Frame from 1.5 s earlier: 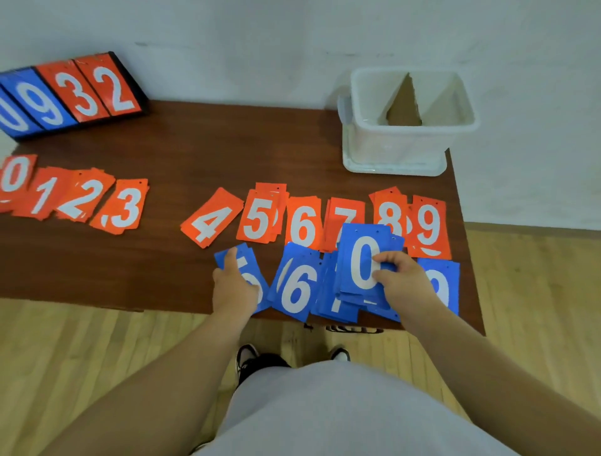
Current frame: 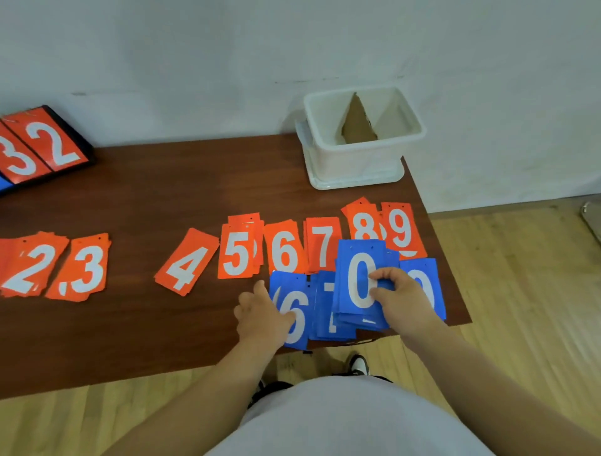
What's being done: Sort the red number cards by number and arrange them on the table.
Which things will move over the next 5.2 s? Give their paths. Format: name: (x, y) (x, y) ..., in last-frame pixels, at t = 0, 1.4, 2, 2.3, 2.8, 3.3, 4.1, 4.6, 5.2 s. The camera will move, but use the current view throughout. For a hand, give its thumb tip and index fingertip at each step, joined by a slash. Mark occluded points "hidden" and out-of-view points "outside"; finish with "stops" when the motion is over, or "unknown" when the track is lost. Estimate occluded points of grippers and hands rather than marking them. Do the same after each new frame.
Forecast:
stack of blue number cards with 0 on top: (362, 281) (302, 261) (421, 268) (423, 277) (385, 256) (343, 258) (471, 286) (440, 282) (448, 302)
blue number 7 cards: (329, 310) (329, 310) (340, 298) (337, 308) (298, 303) (316, 276) hidden hidden hidden
blue number 8 cards: (382, 295) (382, 295) (382, 295) (382, 295) (382, 295) (382, 295) (375, 290) (370, 302) (370, 305)
left hand: (294, 310)/(260, 281) (293, 251)/(290, 232) (349, 305)/(309, 269) (348, 318)/(308, 284) (288, 310)/(281, 284) (309, 251)/(311, 237) (382, 302)/(343, 274) (363, 320)/(354, 293) (368, 320)/(364, 295)
right hand: (375, 289)/(369, 278) (310, 272)/(306, 262) (430, 277)/(427, 266) (432, 279)/(431, 273) (395, 262)/(390, 253) (348, 266)/(345, 260) (482, 296)/(479, 286) (448, 286)/(448, 278) (460, 313)/(456, 301)

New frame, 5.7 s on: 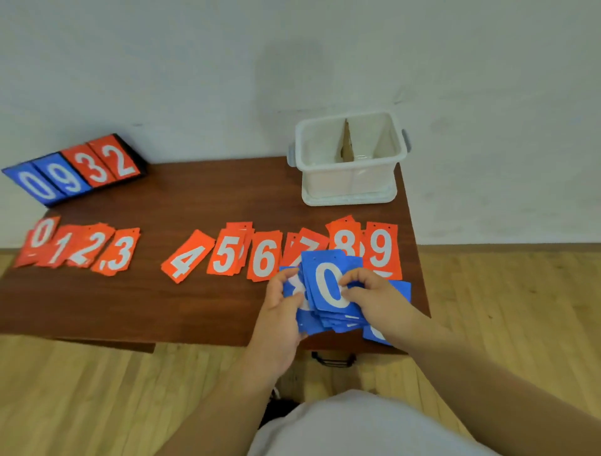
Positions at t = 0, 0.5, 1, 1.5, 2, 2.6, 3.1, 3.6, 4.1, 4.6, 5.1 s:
stack of blue number cards with 0 on top: (332, 287) (427, 293) (489, 325) (443, 280) (313, 249) (198, 198) (211, 178) (227, 183) (230, 182) (230, 177) (228, 177)
left hand: (302, 294)/(303, 271) (382, 292)/(356, 274) (410, 331)/(377, 286) (385, 314)/(393, 297) (302, 259)/(283, 221) (177, 201)/(146, 174) (199, 176)/(207, 158) (214, 188)/(218, 172) (215, 184)/(220, 171) (219, 175)/(221, 169) (217, 166)/(221, 169)
right hand: (344, 294)/(339, 288) (432, 302)/(438, 294) (496, 337)/(500, 325) (452, 297)/(454, 283) (327, 258)/(323, 243) (217, 202)/(217, 169) (222, 169)/(217, 158) (236, 178)/(235, 173) (241, 180)/(242, 175) (235, 176)/(239, 170) (235, 173)/(236, 175)

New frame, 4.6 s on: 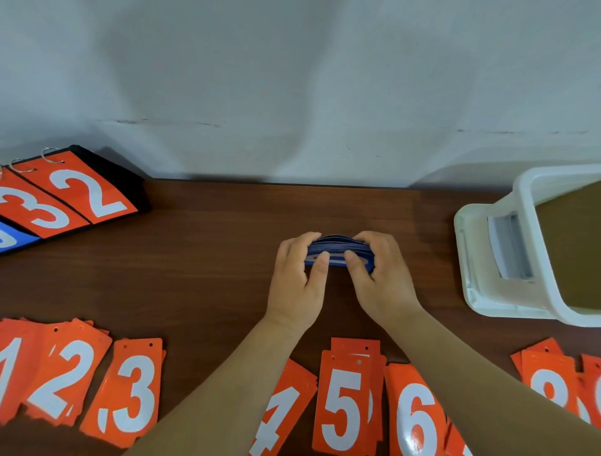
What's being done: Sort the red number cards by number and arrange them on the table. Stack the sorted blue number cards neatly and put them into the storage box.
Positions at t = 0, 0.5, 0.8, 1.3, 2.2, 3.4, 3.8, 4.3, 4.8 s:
stack of blue number cards with 0 on top: (338, 253) (336, 256) (338, 257) (336, 263) outside (529, 258) (553, 271) stops
left hand: (321, 253)/(319, 233) (321, 240)/(318, 233) (325, 249)/(322, 250) (316, 256)/(320, 234) outside (542, 279)/(539, 232) (523, 343)/(500, 284) outside/(287, 433) outside
right hand: (350, 254)/(353, 238) (351, 250)/(349, 248) (355, 249)/(352, 253) (357, 255)/(354, 253) outside (554, 267)/(546, 257) outside outside/(482, 424) outside

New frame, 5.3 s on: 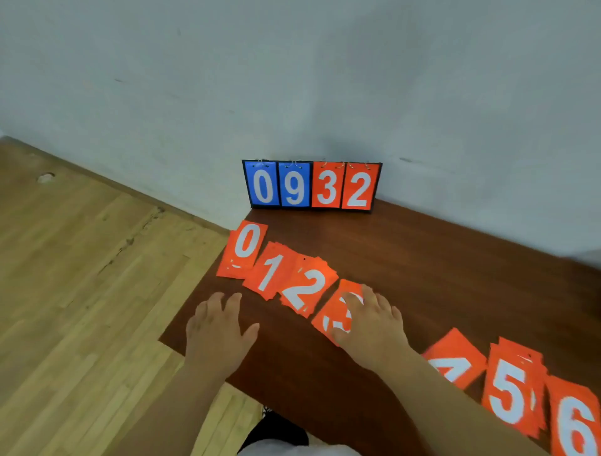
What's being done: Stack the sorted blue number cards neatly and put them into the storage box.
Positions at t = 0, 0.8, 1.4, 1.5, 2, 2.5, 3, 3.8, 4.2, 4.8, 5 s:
stack of red number cards with 0 on top: (243, 248) (236, 243) (250, 235) (275, 237) (330, 276) (342, 287) (330, 269) (349, 287) (397, 316) (422, 310) (420, 313)
red number 1 cards: (269, 271) (269, 271) (269, 271) (269, 271) (269, 269) (266, 272) (238, 256) hidden hidden hidden hidden
left hand: (257, 324)/(235, 294) (224, 253)/(220, 238) (235, 246)/(240, 225) (249, 246)/(246, 225) (268, 283)/(259, 248) (266, 287)/(261, 253) (238, 267)/(234, 241) (311, 273)/(316, 260) (314, 296)/(299, 261) (307, 289)/(293, 257) (316, 284)/(303, 256)
right hand: (330, 325)/(344, 290) (233, 268)/(241, 237) (251, 251)/(248, 233) (275, 253)/(270, 235) (331, 291)/(325, 271) (342, 297)/(342, 283) (335, 280)/(330, 264) (345, 304)/(346, 291) (399, 329)/(397, 316) (428, 323)/(424, 310) (425, 326)/(423, 312)

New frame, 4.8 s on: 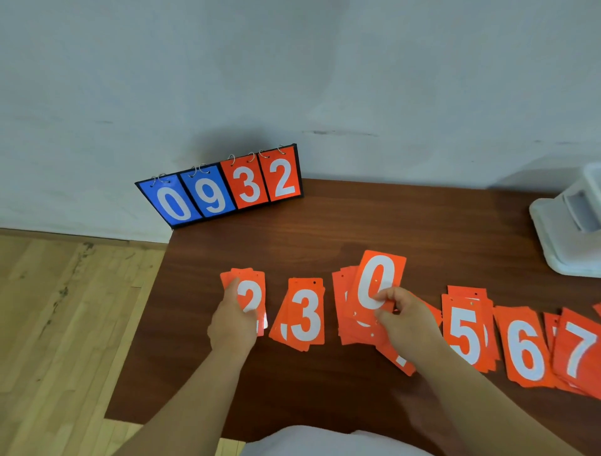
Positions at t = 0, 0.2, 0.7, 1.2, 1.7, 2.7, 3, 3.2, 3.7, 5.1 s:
stack of red number cards with 0 on top: (373, 292) (372, 297) (436, 301) (449, 327) (422, 336) (431, 324) (493, 341) (547, 346) (592, 375) (575, 344)
red number 2 cards: (246, 301) (254, 305) (386, 320) hidden hidden hidden hidden hidden hidden hidden
red number 3 cards: (303, 314) (303, 314) (303, 314) (303, 314) (306, 308) (372, 320) hidden hidden hidden hidden
red number 5 cards: (468, 330) (468, 330) (468, 330) (468, 330) (468, 330) (468, 330) (468, 330) (468, 330) (468, 330) (487, 332)
left hand: (256, 305)/(231, 275) (260, 301)/(238, 275) (375, 318)/(393, 291) (424, 324)/(442, 312) (333, 329)/(285, 289) (369, 322)/(380, 304) (488, 349)/(484, 340) (498, 343)/(492, 320) (436, 357)/(393, 309) (504, 328)/(481, 297)
right hand: (381, 306)/(373, 295) (379, 310)/(373, 297) (438, 322)/(440, 305) (445, 346)/(444, 335) (429, 353)/(425, 343) (436, 346)/(433, 334) (490, 362)/(488, 352) (553, 365)/(552, 357) (599, 390)/(597, 384) (577, 367)/(576, 352)

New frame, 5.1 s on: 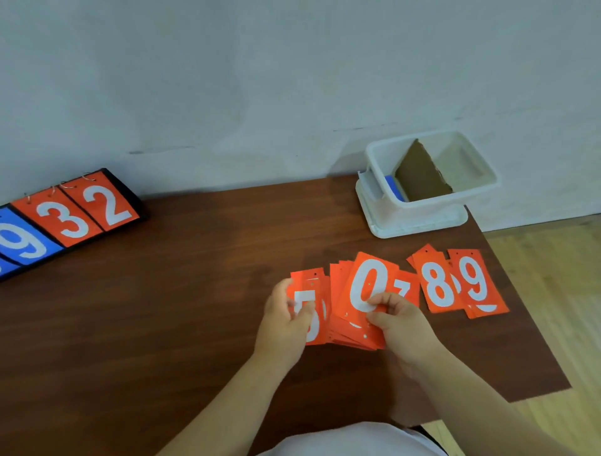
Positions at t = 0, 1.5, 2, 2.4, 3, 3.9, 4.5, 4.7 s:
stack of red number cards with 0 on top: (365, 297) (368, 301) (448, 290) (483, 287) (481, 282) (497, 294) (530, 279) (525, 264)
red number 7 cards: (406, 290) (406, 290) (406, 290) (406, 290) (406, 290) (397, 303) (398, 309) (419, 308)
left hand: (309, 301)/(293, 277) (348, 299)/(342, 280) (360, 315)/(324, 294) (374, 318)/(332, 296) (361, 306)/(338, 285) (408, 314)/(378, 287) (420, 321)/(382, 292) (428, 308)/(409, 289)
right hand: (369, 317)/(365, 305) (372, 322)/(369, 312) (453, 309)/(452, 298) (491, 302)/(488, 292) (489, 295)/(487, 285) (498, 316)/(499, 303) (537, 296)/(537, 288) (532, 283)/(532, 272)

